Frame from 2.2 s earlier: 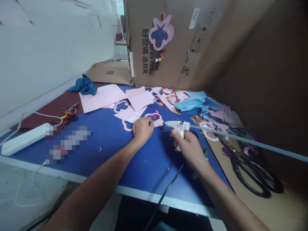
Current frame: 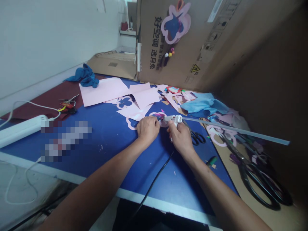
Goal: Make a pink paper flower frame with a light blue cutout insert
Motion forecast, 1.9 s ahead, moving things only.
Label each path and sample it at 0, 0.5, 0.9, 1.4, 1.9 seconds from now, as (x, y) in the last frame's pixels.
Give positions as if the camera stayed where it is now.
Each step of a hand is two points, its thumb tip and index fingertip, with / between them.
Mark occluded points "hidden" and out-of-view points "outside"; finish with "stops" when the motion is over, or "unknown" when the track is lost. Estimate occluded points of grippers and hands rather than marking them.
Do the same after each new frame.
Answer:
white hot glue gun with orange trigger: (174, 120) (173, 120) (172, 122) (176, 121) (191, 131)
right hand: (170, 119)/(169, 130) (169, 120)/(169, 130) (169, 123)/(168, 132) (171, 122)/(170, 130) (187, 130)/(179, 139)

